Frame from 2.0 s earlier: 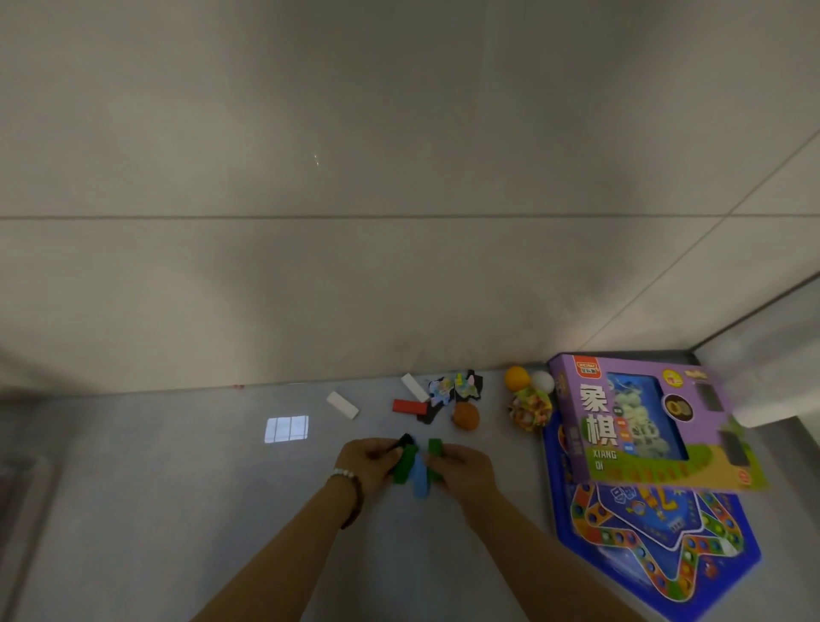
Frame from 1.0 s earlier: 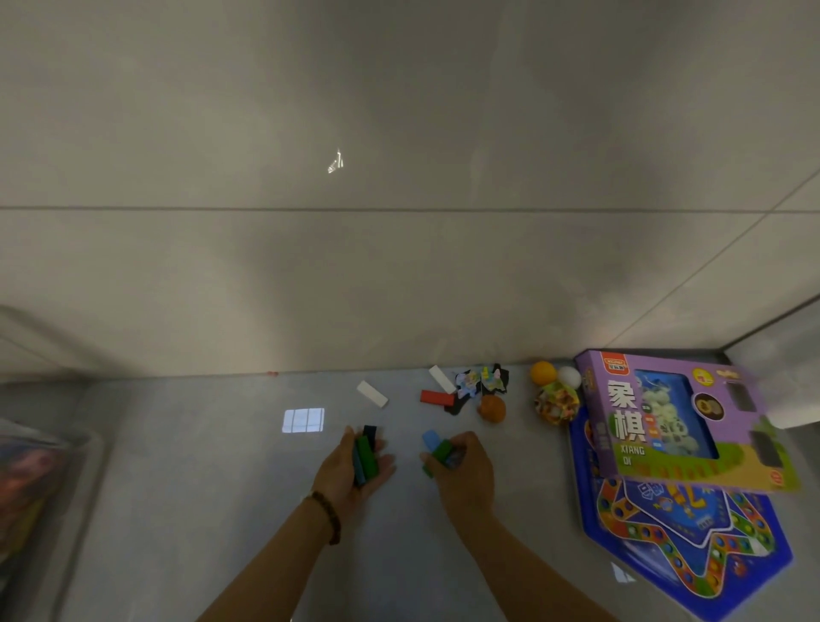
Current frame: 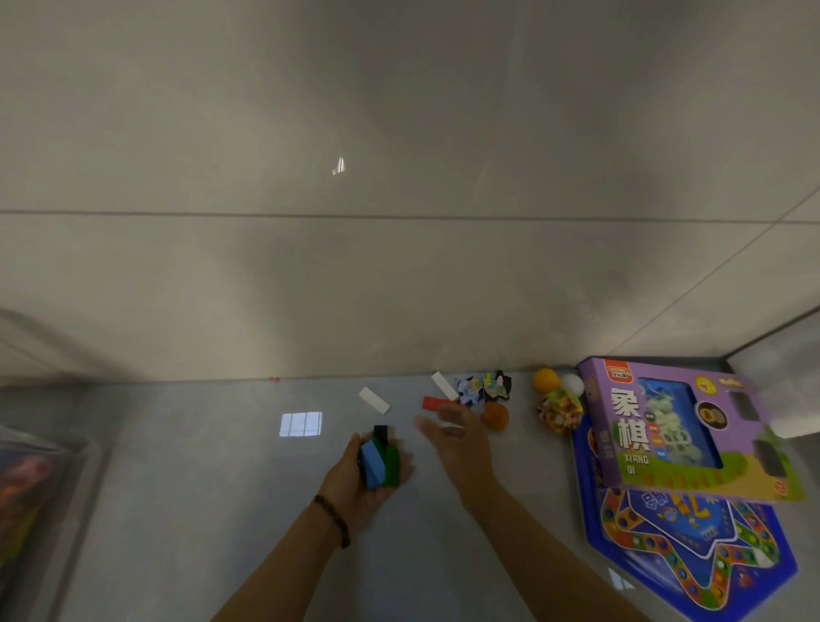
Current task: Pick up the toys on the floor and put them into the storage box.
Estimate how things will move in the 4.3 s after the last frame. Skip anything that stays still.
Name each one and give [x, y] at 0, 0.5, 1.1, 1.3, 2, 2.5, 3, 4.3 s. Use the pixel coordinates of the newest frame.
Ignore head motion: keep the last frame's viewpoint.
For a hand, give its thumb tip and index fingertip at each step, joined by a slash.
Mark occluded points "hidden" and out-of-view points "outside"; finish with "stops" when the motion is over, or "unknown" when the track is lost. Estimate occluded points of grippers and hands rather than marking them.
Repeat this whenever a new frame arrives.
bunch of green and black blocks: [382, 457] [366, 441] [343, 448] [325, 447] [390, 434] [360, 432] [38, 621] outside
blue and green blocks: [377, 463] [363, 447] [340, 442] [321, 440] [384, 424] [356, 422] hidden hidden
red block: [437, 404] [438, 407] [341, 451] [321, 453] [388, 438] [358, 431] [54, 598] outside
white block: [445, 385] [439, 391] [332, 425] [320, 417] [368, 431] [327, 412] outside hidden
white block: [374, 400] [374, 400] [374, 400] [374, 400] [392, 406] [371, 405] hidden outside
dark orange ball: [496, 417] [496, 417] [496, 417] [496, 417] [496, 417] [441, 434] [336, 510] hidden
left hand: [361, 435]/[391, 438] [345, 418]/[373, 419] [321, 422]/[359, 420] [303, 417]/[341, 419] [358, 394]/[400, 399] [353, 390]/[370, 394] [47, 536]/[67, 549] unknown
right hand: [416, 418]/[430, 408] [427, 403]/[447, 390] [347, 427]/[369, 409] [374, 406]/[388, 395] [409, 423]/[428, 407] [449, 410]/[450, 400] [276, 470]/[302, 423] outside

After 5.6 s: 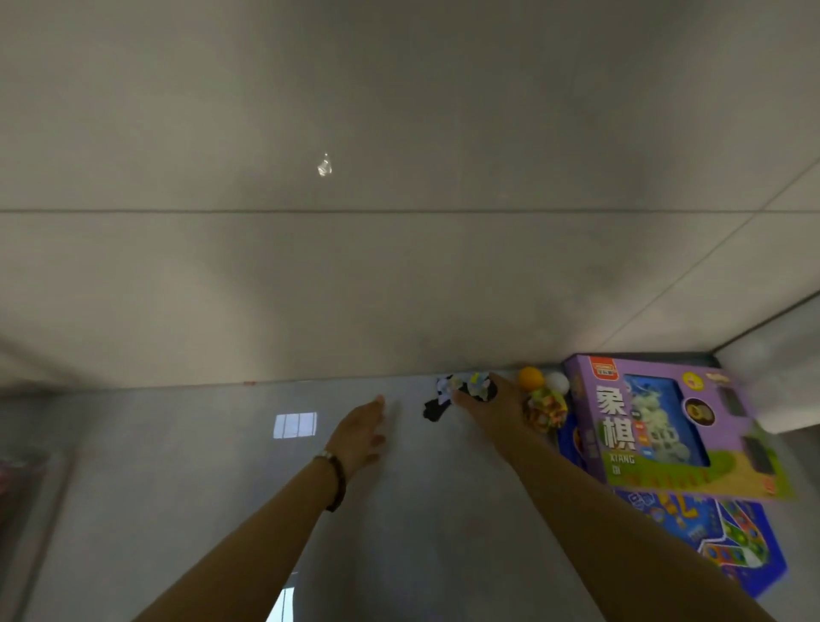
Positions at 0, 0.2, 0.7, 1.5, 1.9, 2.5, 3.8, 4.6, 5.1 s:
colorful flat puzzle pieces: [465, 387] [426, 406] [394, 421] [394, 411] [389, 415] outside hidden hidden hidden
black flat puzzle pieces: [434, 409] [399, 425] [388, 452] [384, 454] [384, 454] hidden [393, 439] [409, 407] [394, 385]
multicolored ball: [546, 409] [546, 409] [546, 409] [546, 409] [546, 409] [546, 409] [546, 409] [546, 409] [511, 394]
left hand: [384, 397]/[383, 405] [389, 409]/[387, 405] [381, 434]/[374, 427] [368, 425]/[381, 426] [370, 424]/[375, 424] outside [380, 467]/[362, 427] [405, 424]/[402, 433] [385, 401]/[394, 396]
right hand: [446, 387]/[471, 384] [429, 403]/[450, 383] [399, 445]/[412, 430] [390, 418]/[410, 403] [380, 429]/[388, 422] outside [403, 432]/[418, 412] [430, 407]/[441, 406] [480, 404]/[501, 388]

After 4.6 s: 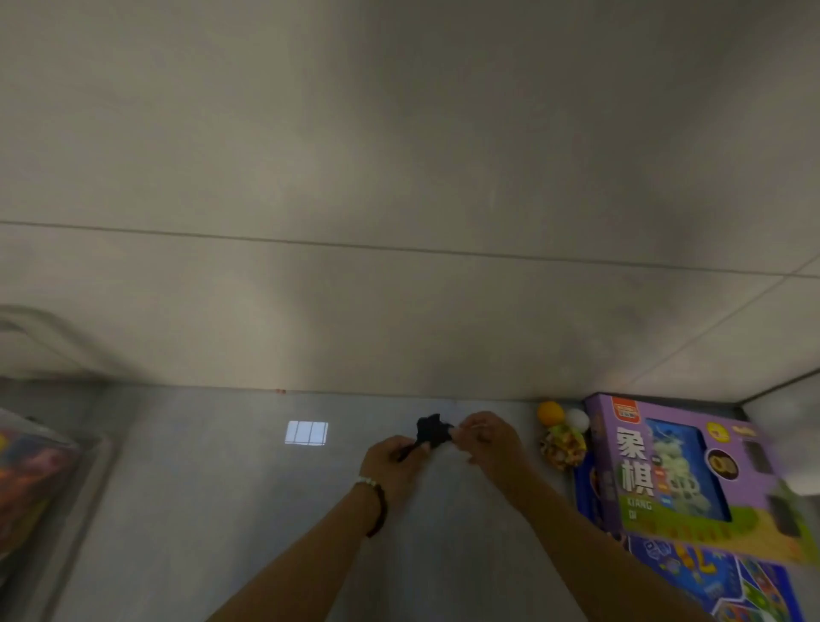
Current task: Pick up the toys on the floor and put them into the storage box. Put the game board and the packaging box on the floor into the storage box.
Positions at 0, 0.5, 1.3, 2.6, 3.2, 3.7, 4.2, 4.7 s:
black flat puzzle pieces: [433, 431] [422, 409] outside hidden hidden hidden hidden hidden
multicolored ball: [562, 446] [534, 429] outside hidden hidden hidden hidden hidden
yellow-orange ping-pong ball: [550, 413] [550, 413] [550, 413] [550, 413] [560, 420] [549, 438] [568, 516] [522, 536]
white ping-pong ball: [577, 421] [577, 421] [577, 421] [577, 421] [578, 427] [568, 438] [592, 508] [565, 541]
blue hexagonal game board: [694, 572] [694, 572] [694, 572] [694, 572] [694, 572] [694, 572] [685, 580] outside
purple Xiangqi chess box: [698, 476] [698, 476] [698, 476] [698, 476] [698, 476] [698, 476] [698, 476] [751, 541]
left hand: [426, 447]/[423, 456] [412, 423]/[420, 419] outside [690, 477]/[605, 429] [614, 435]/[578, 419] [595, 454]/[583, 434] [621, 521]/[603, 511] [612, 558]/[578, 545]
right hand: [452, 433]/[463, 433] [503, 435]/[523, 422] outside outside [662, 456]/[656, 445] [732, 486]/[752, 485] [773, 585]/[767, 617] outside

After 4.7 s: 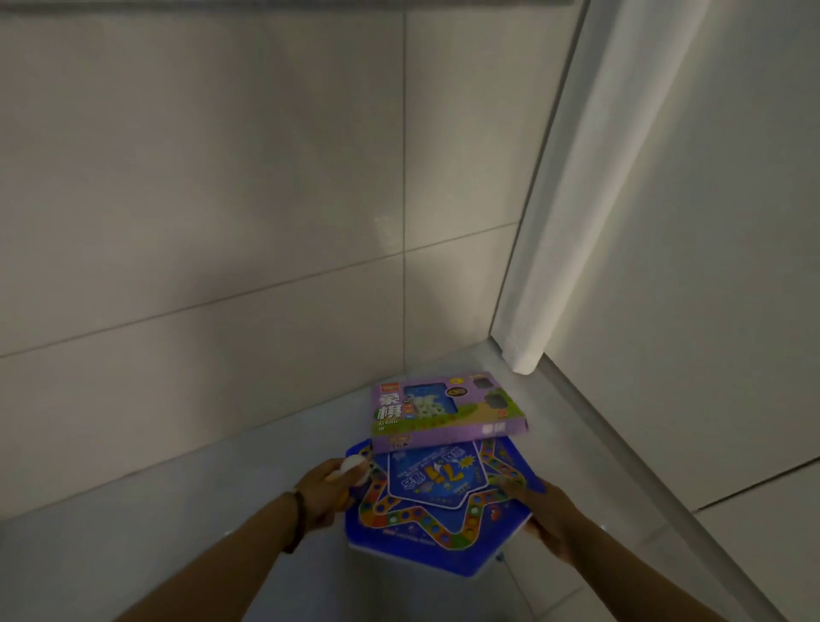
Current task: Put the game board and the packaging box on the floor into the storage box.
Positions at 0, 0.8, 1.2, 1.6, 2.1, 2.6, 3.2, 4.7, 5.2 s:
yellow-orange ping-pong ball: [290, 476] outside hidden hidden hidden hidden hidden hidden hidden
white ping-pong ball: [355, 468] outside hidden hidden hidden hidden hidden hidden hidden
blue hexagonal game board: [438, 480] [208, 344] outside outside outside outside outside stops
purple Xiangqi chess box: [445, 409] [451, 428] [451, 428] [451, 428] [451, 428] [451, 428] [451, 428] [437, 442] [440, 445]
left hand: [367, 460]/[360, 466] outside unknown
right hand: [489, 484]/[497, 488] [264, 387]/[292, 361] outside outside outside outside [87, 467]/[146, 382] [520, 477]/[526, 473] [471, 433]/[492, 444]

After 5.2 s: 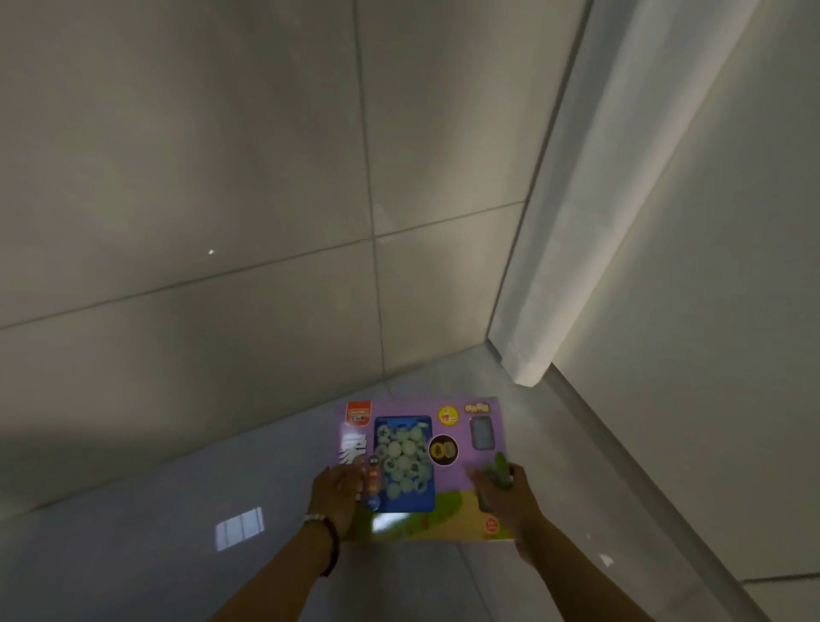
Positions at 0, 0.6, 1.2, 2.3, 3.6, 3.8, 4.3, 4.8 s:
purple Xiangqi chess box: [424, 468] [90, 387] outside outside [290, 549] stops
left hand: [354, 468]/[368, 480] outside unknown
right hand: [458, 467]/[484, 477] outside/[73, 360] unknown

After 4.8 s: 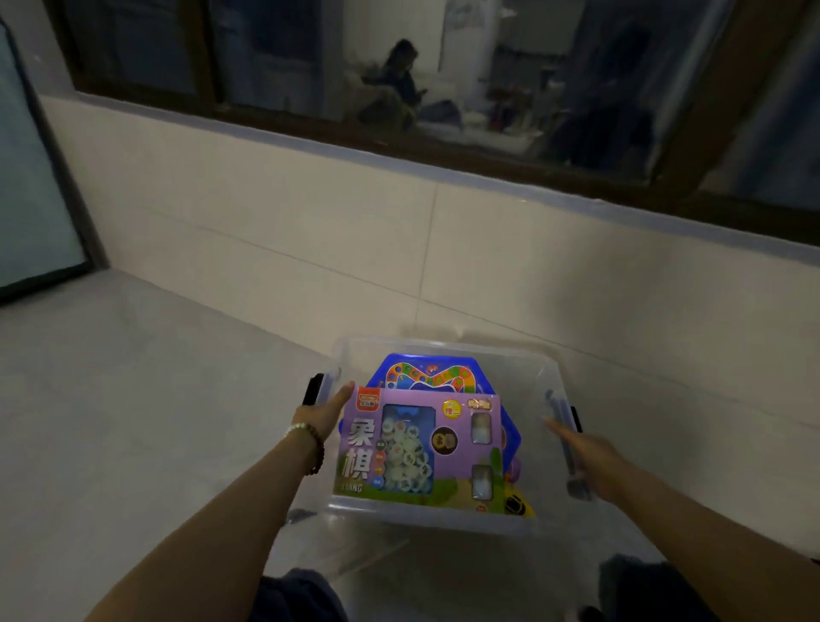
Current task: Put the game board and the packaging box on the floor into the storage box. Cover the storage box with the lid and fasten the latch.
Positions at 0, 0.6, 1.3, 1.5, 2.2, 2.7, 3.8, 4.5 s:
clear plastic storage box: [442, 442] [665, 583] [614, 582] [609, 552] stops
left hand: [358, 379]/[332, 396] [605, 464]/[575, 491] [603, 485]/[580, 498] [597, 459]/[553, 445] [353, 379]/[328, 369] [355, 380]/[332, 375] [412, 363]/[395, 360] [702, 517]/[648, 475]
right hand: [542, 422]/[550, 447] outside [804, 611]/outside [795, 570]/outside [440, 386]/[451, 372] [373, 386]/[379, 374] [453, 366]/[453, 362] [773, 620]/[774, 610]

